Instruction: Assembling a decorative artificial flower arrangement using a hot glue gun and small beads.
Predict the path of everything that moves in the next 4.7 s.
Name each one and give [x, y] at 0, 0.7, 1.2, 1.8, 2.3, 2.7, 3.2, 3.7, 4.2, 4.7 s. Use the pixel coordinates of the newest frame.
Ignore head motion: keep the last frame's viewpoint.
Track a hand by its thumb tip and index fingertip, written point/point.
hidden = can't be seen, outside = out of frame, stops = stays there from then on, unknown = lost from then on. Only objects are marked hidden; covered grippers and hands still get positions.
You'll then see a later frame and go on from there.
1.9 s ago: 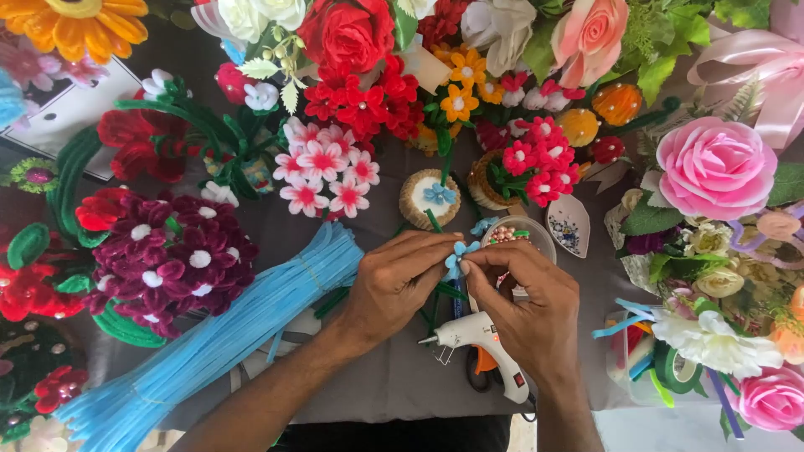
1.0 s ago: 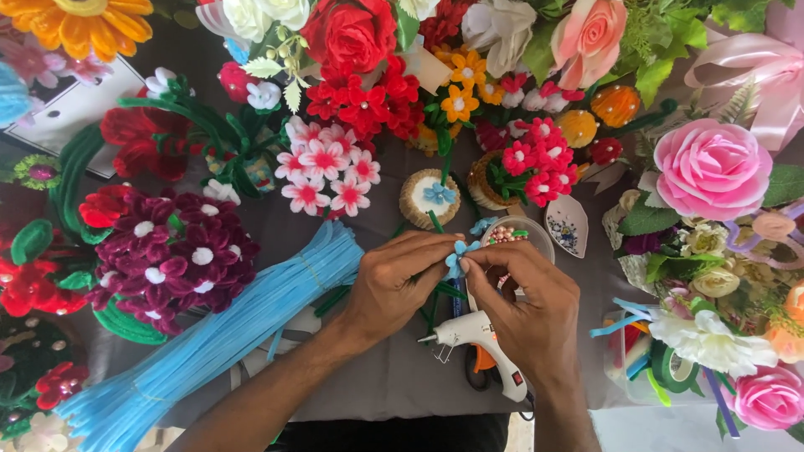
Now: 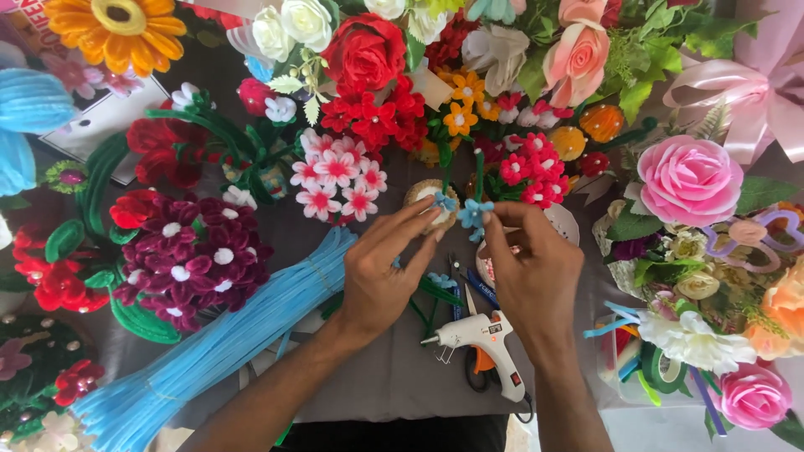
small blue pipe-cleaner flower: [441, 282] [441, 282] [450, 267] [462, 247] [469, 241] [522, 217] [473, 250] [461, 253] [451, 249] [451, 250]
left hand: [441, 232]/[442, 207] [441, 257]/[433, 242] [450, 250]/[451, 242] [452, 240]/[448, 214] [451, 284]/[440, 261] [433, 266]/[426, 267] [465, 267]/[468, 253] [451, 261]/[454, 252] [455, 260]/[462, 247] [450, 259]/[456, 244]
right hand: [493, 216]/[490, 207] [496, 213]/[491, 203] [455, 285]/[464, 289] [474, 261]/[466, 256] [474, 256]/[470, 252] [526, 234]/[526, 223] [483, 270]/[478, 265] [487, 357]/[511, 324] [495, 363]/[497, 350] [487, 376]/[490, 349]

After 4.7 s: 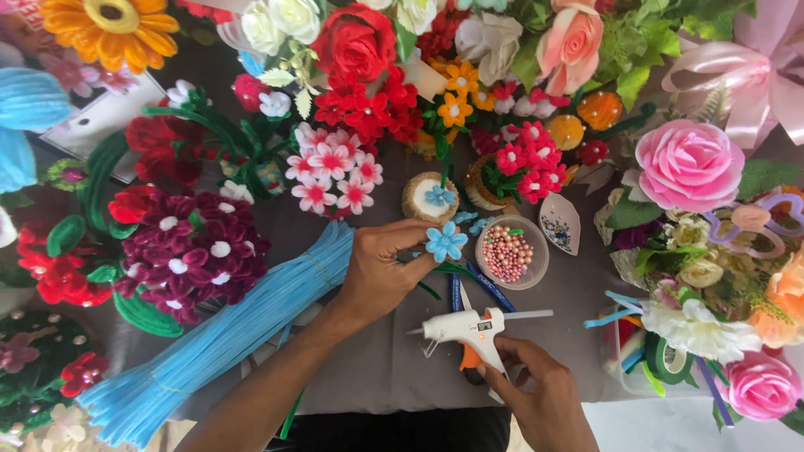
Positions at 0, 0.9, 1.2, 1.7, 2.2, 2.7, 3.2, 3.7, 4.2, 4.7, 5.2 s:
white hot glue gun: [474, 330] [540, 318] [516, 317] [512, 312] [513, 314] [514, 312] [515, 311] [515, 310] [542, 315] [486, 334] [492, 327]
left hand: [446, 249]/[451, 234] [424, 248]/[446, 230] [430, 252]/[449, 229] [430, 254]/[450, 230] [432, 254]/[451, 231] [432, 254]/[451, 231] [432, 254]/[451, 229] [430, 253]/[450, 232] [427, 248]/[445, 234] [420, 243]/[437, 222] [429, 250]/[449, 229]
right hand: [487, 367]/[490, 341] [527, 331]/[513, 316] [493, 326]/[490, 316] [488, 326]/[503, 314] [489, 328]/[511, 319] [490, 327]/[511, 318] [487, 325]/[510, 312] [492, 324]/[508, 332] [557, 322]/[511, 344] [477, 334]/[472, 376] [483, 337]/[499, 372]

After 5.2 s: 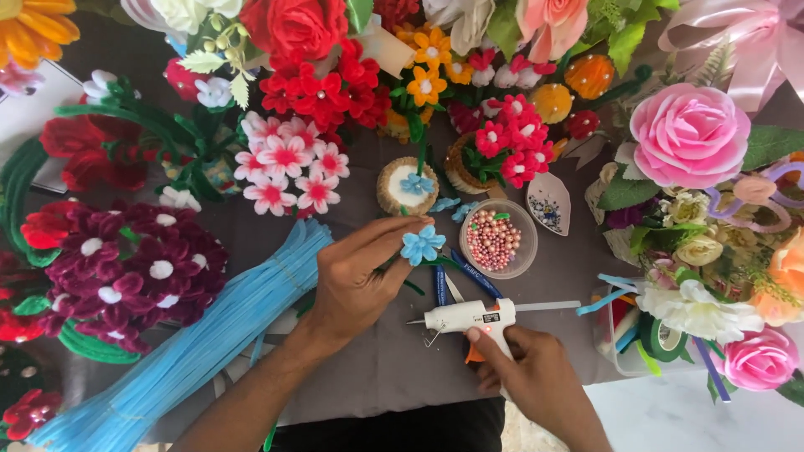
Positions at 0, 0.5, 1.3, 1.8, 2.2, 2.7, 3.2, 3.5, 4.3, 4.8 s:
small blue pipe-cleaner flower: [422, 244] [425, 246] [432, 251] stops
small pearl bead: hidden hidden hidden [486, 231] [439, 269] [433, 259] stops
left hand: [404, 248]/[423, 224] [406, 252]/[426, 226] [427, 250]/[435, 230] [425, 248]/[435, 228] [419, 256]/[439, 234] [424, 259]/[439, 235] [423, 259]/[440, 236] [420, 258]/[440, 235] [424, 260]/[440, 237] [417, 257]/[435, 235]
right hand: [470, 331]/[488, 367] [508, 288]/[514, 290] [496, 241]/[498, 231] [493, 241]/[491, 233] [436, 281]/[446, 263] [431, 273]/[441, 256] [428, 270]/[442, 256] [442, 269]/[447, 259] [436, 264]/[437, 257] [460, 262]/[462, 256]

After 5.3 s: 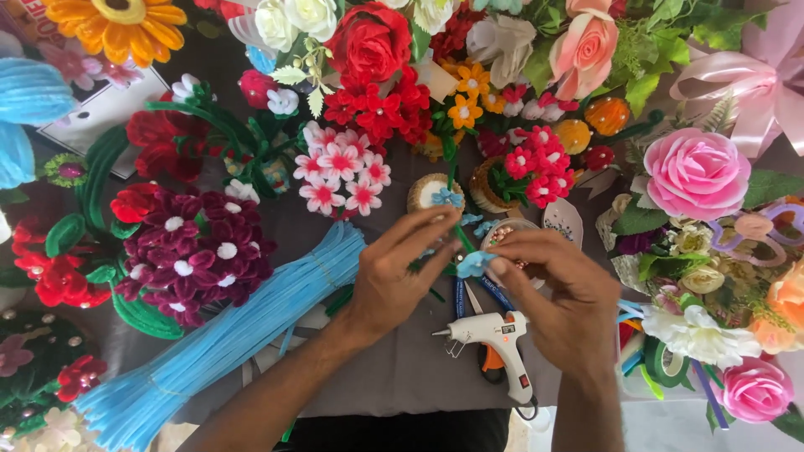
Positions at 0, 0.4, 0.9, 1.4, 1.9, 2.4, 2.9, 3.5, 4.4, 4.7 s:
white hot glue gun: [494, 335] [494, 335] [494, 335] [494, 335] [494, 335] [494, 335] [485, 369] [556, 329] [533, 320] [534, 319]
small blue pipe-cleaner flower: [474, 264] [481, 220] [480, 207] stops
small blue pipe-cleaner flower: hidden hidden hidden [475, 244] [453, 243] [433, 225] [438, 229] [463, 255] stops
left hand: [456, 247]/[455, 211] [447, 240]/[453, 213] [438, 252]/[444, 239] [468, 257]/[453, 215] [457, 253]/[460, 241] [437, 237]/[428, 226] [437, 235]/[438, 225] [448, 259]/[454, 239] stops
right hand: [495, 267]/[492, 253] [500, 232]/[504, 213] [491, 209]/[488, 188] [481, 254]/[480, 257] [467, 294]/[479, 257] [489, 381]/[511, 350] [484, 393]/[487, 363] [531, 340]/[519, 322] [508, 333]/[518, 313] [508, 333]/[520, 321]

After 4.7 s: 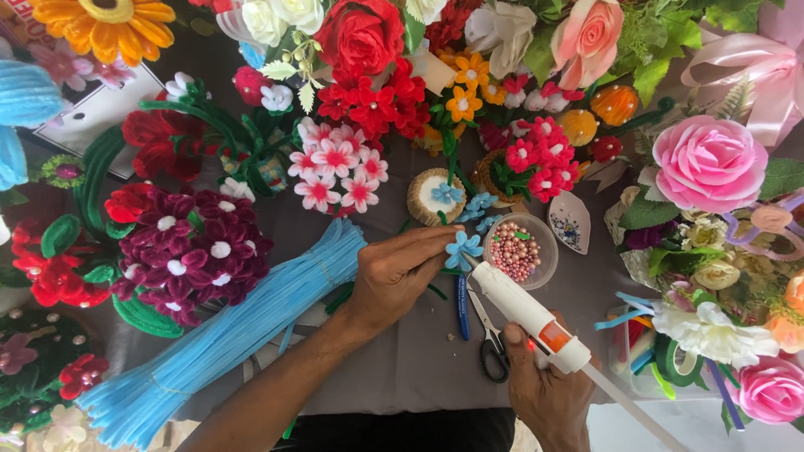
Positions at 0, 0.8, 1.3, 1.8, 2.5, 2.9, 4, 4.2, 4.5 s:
white hot glue gun: [534, 318] [535, 316] [535, 318] [541, 323] [492, 324] stops
right hand: [511, 331]/[524, 318] [512, 331]/[527, 317] [512, 332]/[530, 319] [541, 330]/[509, 349] [490, 322]/[495, 363] [501, 337]/[522, 344] [525, 260]/[528, 269] [529, 262]/[530, 268] [523, 262]/[531, 268]

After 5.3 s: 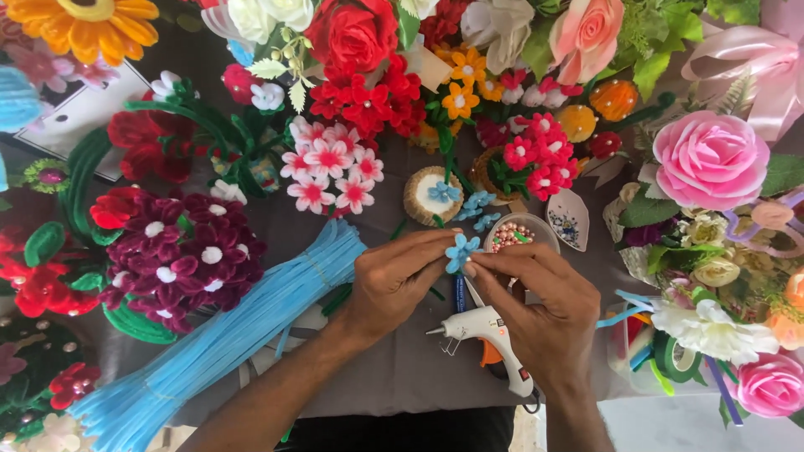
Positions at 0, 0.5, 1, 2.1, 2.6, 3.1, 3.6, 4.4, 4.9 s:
small blue pipe-cleaner flower: [461, 254] [463, 255] [462, 254] [462, 254] [452, 253] [452, 252] [452, 253] [450, 251] [474, 226]
small pearl bead: [467, 257] [465, 256] [463, 254] [462, 254] [452, 254] [452, 252] [452, 253] [450, 251] [475, 226]
left hand: [450, 260]/[455, 239] [452, 261]/[457, 240] [452, 261]/[455, 239] [452, 259]/[456, 238] [445, 255]/[453, 234] [444, 256]/[452, 236] [445, 257]/[452, 239] [442, 254]/[452, 234] [467, 260]/[475, 247]
right hand: [470, 269]/[475, 255] [465, 268]/[472, 254] [474, 269]/[476, 259] [469, 266]/[473, 257] [476, 254]/[470, 251] [461, 267]/[463, 246] [459, 262]/[462, 249] [466, 259]/[460, 245] [493, 232]/[493, 220]

